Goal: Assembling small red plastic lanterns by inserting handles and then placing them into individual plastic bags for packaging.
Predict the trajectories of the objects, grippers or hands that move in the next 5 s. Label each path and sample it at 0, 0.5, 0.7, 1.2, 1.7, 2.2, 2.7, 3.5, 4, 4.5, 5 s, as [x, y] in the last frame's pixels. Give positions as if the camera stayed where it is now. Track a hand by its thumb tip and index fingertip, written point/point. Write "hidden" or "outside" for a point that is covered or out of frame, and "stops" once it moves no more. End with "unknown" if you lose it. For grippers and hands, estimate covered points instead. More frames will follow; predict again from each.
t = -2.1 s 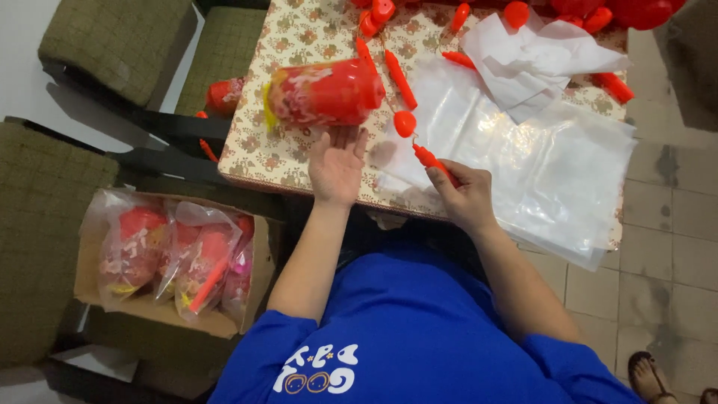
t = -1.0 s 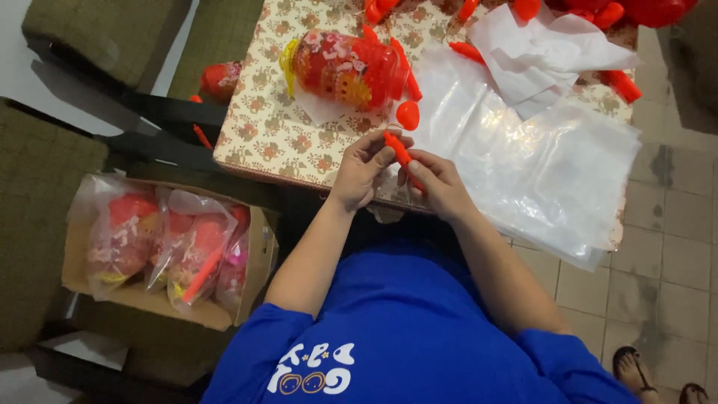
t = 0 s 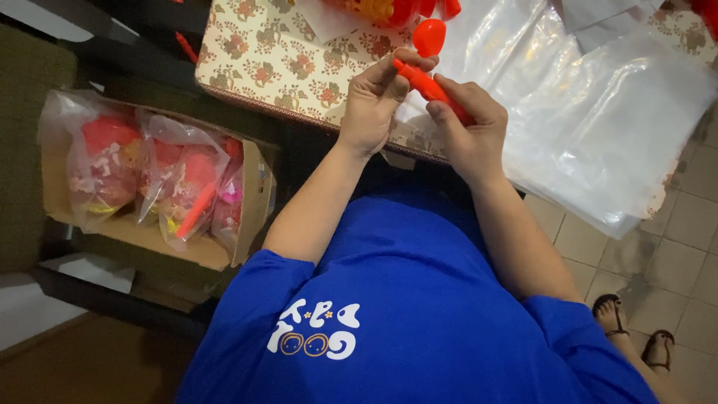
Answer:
red tube lantern handle: [440, 98] [449, 86] [449, 89] [445, 81] [444, 82] [440, 82] [445, 85] [433, 89] [441, 91] [455, 83] [457, 81]
small red handle cap: [403, 67] [396, 68] [398, 73] [394, 63] [393, 64] [393, 62] [393, 61] [396, 62] [390, 60] [384, 58] hidden
left hand: [405, 80]/[420, 62] [400, 81]/[406, 58] [404, 86]/[407, 62] [397, 75]/[404, 54] [398, 72]/[406, 56] [396, 69]/[405, 58] [397, 68]/[408, 55] [404, 72]/[402, 46] [397, 67]/[385, 43] [401, 57]/[388, 19] [384, 59]/[407, 51]
right hand: [432, 101]/[437, 79] [460, 90]/[467, 77] [470, 86]/[459, 85] [466, 83]/[466, 83] [468, 79]/[458, 82] [470, 75]/[455, 74] [446, 96]/[463, 82] [445, 88]/[448, 87] [437, 96]/[448, 89] [453, 87]/[467, 76] [454, 86]/[476, 65]

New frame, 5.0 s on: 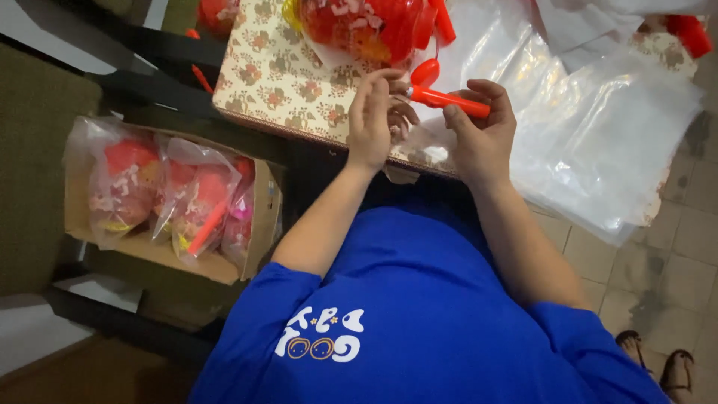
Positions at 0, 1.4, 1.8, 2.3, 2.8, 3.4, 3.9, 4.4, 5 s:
red tube lantern handle: [450, 102] [492, 66] [445, 102] [444, 98] [447, 96] [443, 99] [436, 103] stops
blue and white battery: hidden [358, 104] [328, 94] [294, 82] [263, 72] [308, 79] [308, 80] [302, 85] [296, 92]
blue and white battery: hidden [394, 91] [328, 79] [298, 60] [273, 76] [324, 80] [331, 79] [333, 85] [333, 85]
left hand: [383, 83]/[404, 76] [384, 106]/[385, 88] [321, 86]/[322, 87] [308, 56]/[311, 61] [287, 75]/[269, 78] [338, 82]/[316, 87] [340, 87]/[311, 89] [266, 69]/[277, 78] [308, 102]/[304, 99]
right hand: [448, 106]/[467, 88] [502, 58]/[558, 27] [452, 95]/[471, 67] [452, 91]/[469, 63] [454, 89]/[472, 61] [450, 96]/[475, 65] [443, 103]/[463, 65] stops

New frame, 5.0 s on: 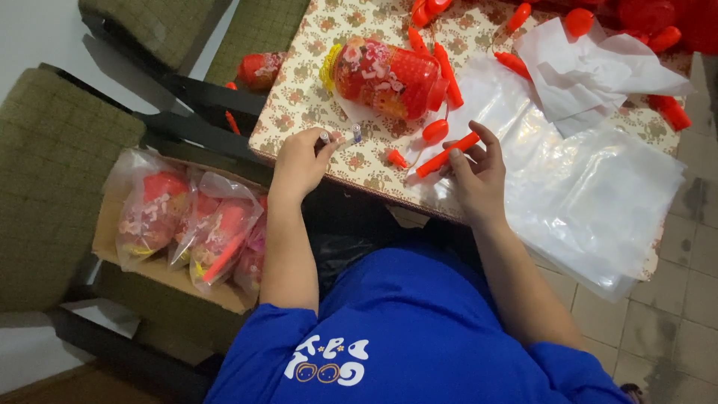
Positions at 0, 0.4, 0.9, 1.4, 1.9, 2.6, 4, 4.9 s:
red tube lantern handle: [448, 155] [448, 155] [482, 141] [492, 153] [478, 148] [451, 161] [451, 157] [454, 163]
small red handle cap: [396, 158] [396, 158] [401, 163] [422, 147] [440, 134] [424, 126] [428, 131] [429, 135]
left hand: [335, 147]/[332, 144] [329, 155]/[320, 124] [405, 178]/[407, 157] [403, 173]/[402, 161] [440, 132]/[446, 123] [428, 126]/[429, 115] [437, 139]/[440, 122] [441, 142]/[438, 126]
right hand: [453, 152]/[472, 124] [455, 153]/[472, 124] [494, 140]/[516, 124] [506, 147]/[508, 151] [480, 153]/[488, 167] [451, 164]/[455, 153] [455, 162]/[450, 167] [448, 163]/[450, 166]

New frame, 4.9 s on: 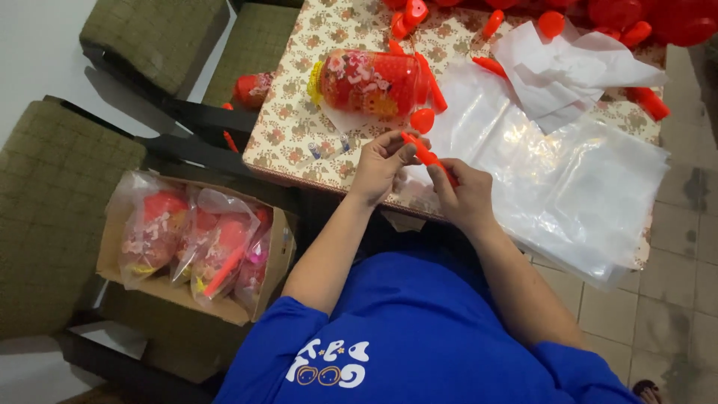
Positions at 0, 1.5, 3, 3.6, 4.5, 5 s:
left hand: [421, 146]/[417, 131] [420, 148]/[416, 130] [407, 144]/[410, 126] stops

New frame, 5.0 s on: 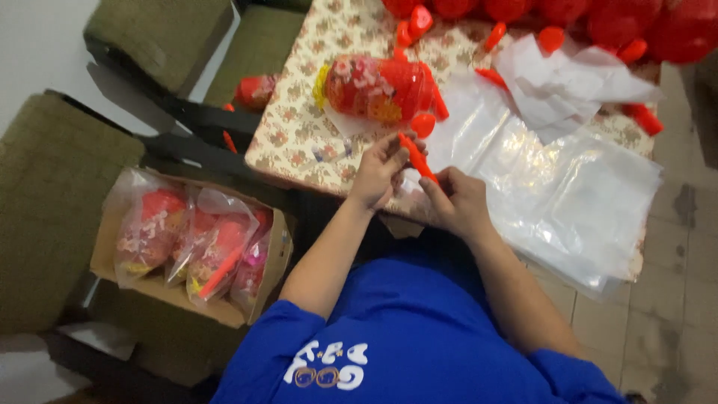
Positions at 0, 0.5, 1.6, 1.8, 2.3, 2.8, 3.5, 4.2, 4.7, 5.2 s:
red tube lantern handle: [425, 171] [423, 170] [425, 172] [426, 169] [426, 168] [426, 168] [420, 166] [404, 184] [389, 181] [389, 181]
small red handle cap: [406, 141] [406, 141] [411, 145] [408, 143] [407, 145] [406, 145] [405, 138] [400, 144] [388, 149] [388, 149]
clear plastic bag: [534, 182] [534, 182] [534, 182] [534, 182] [534, 182] [534, 182] [534, 182] [531, 181] [533, 188] [484, 165]
left hand: [408, 148]/[413, 132] [411, 149]/[415, 133] [415, 151]/[419, 136] [415, 148]/[418, 133] [413, 151]/[420, 142] [412, 148]/[418, 142] [411, 144]/[414, 137] [414, 140]/[406, 123] [413, 151]/[412, 131] [425, 156]/[384, 117]
right hand: [424, 178]/[435, 184] [424, 177]/[427, 188] [424, 177]/[425, 186] [422, 178]/[425, 177] [429, 173]/[424, 182] [422, 179]/[433, 180] [425, 178]/[423, 175] [451, 197]/[451, 183] [508, 186]/[503, 168] [542, 183]/[530, 158]

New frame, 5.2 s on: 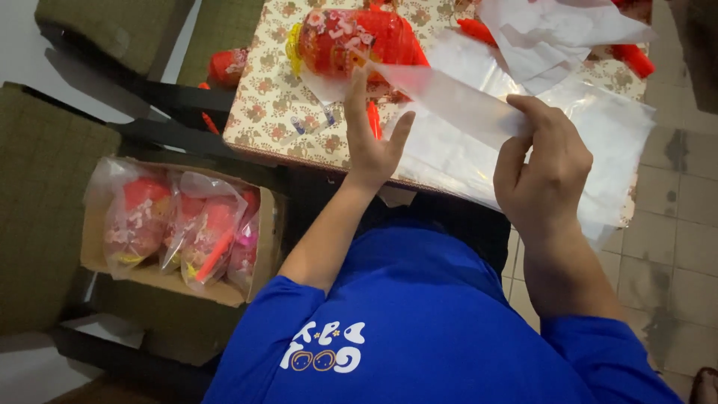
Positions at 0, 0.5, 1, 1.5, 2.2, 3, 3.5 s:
clear plastic bag: [471, 118] [428, 141] [347, 176] [336, 178] [325, 225] [368, 226] [364, 213]
left hand: [409, 114]/[362, 74] [367, 105]/[382, 100] [262, 108]/[269, 101] [255, 129]/[254, 122] [244, 225]/[254, 247] [386, 204]/[362, 213] [389, 195]/[378, 201]
right hand: [532, 129]/[517, 103] [500, 125]/[502, 97] [466, 153]/[454, 118] [418, 174]/[424, 165] [449, 137]/[440, 127] [363, 141]/[385, 147] [367, 146]/[367, 146]

